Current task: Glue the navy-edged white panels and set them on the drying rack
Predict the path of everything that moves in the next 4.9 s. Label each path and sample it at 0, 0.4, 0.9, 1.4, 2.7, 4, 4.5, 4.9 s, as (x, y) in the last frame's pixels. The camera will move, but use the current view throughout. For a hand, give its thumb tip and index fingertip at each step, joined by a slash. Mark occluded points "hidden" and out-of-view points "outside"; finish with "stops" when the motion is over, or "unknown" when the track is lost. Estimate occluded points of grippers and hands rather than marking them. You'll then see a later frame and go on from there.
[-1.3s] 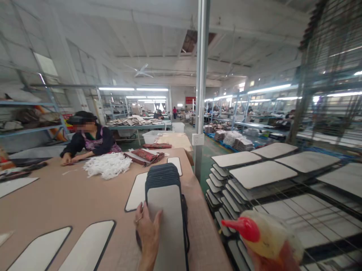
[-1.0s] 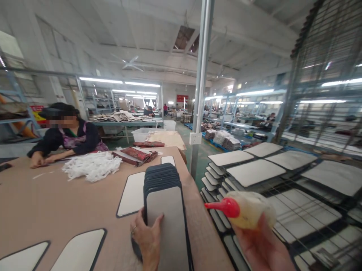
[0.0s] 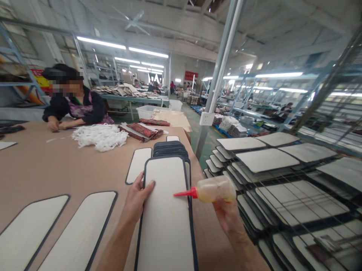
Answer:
glue squeeze bottle with red nozzle: (212, 190) (223, 225) (285, 179) (291, 196) (288, 230) (282, 248) (282, 235) (285, 229)
navy-edged white panel: (165, 211) (158, 206) (148, 235) (117, 245) (128, 258) (126, 252) (140, 230) (154, 220)
left hand: (154, 180)/(148, 170) (150, 171)/(143, 158) (178, 198)/(181, 190) (189, 235)/(186, 242) (180, 211)/(180, 219) (169, 192)/(171, 196) (163, 181)/(165, 179) (166, 179)/(166, 177)
right hand: (217, 194)/(220, 185) (235, 236)/(228, 202) (311, 193)/(289, 159) (328, 225)/(290, 158) (323, 256)/(284, 184) (314, 270)/(276, 195) (307, 261)/(287, 204) (305, 253)/(301, 210)

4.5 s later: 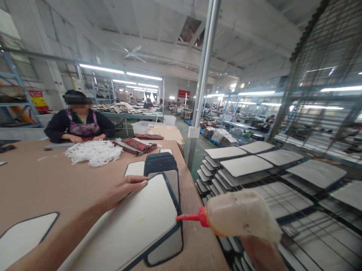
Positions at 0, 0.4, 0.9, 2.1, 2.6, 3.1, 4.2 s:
glue squeeze bottle with red nozzle: (236, 215) (238, 209) hidden (230, 195) (233, 185) (225, 174) (219, 182)
navy-edged white panel: (130, 226) (143, 217) (147, 212) (131, 224) (149, 207) (158, 205) (151, 210)
left hand: (151, 183)/(154, 184) (153, 181)/(154, 182) (158, 178)/(158, 177) (153, 180)/(158, 181) (152, 174)/(152, 173) (158, 174)/(155, 177) (156, 175)/(151, 177)
right hand: (247, 226)/(243, 192) (246, 221)/(251, 195) unknown

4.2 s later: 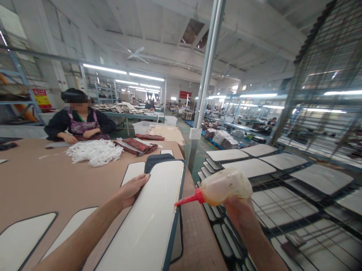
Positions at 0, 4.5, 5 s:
glue squeeze bottle with red nozzle: (222, 187) (197, 211) (192, 218)
navy-edged white panel: (151, 215) (168, 194) (158, 201)
left hand: (157, 177)/(152, 179) (121, 188)/(118, 180) (171, 170)/(172, 172)
right hand: (229, 193)/(225, 171) (208, 214)/(202, 206) (206, 220)/(197, 210)

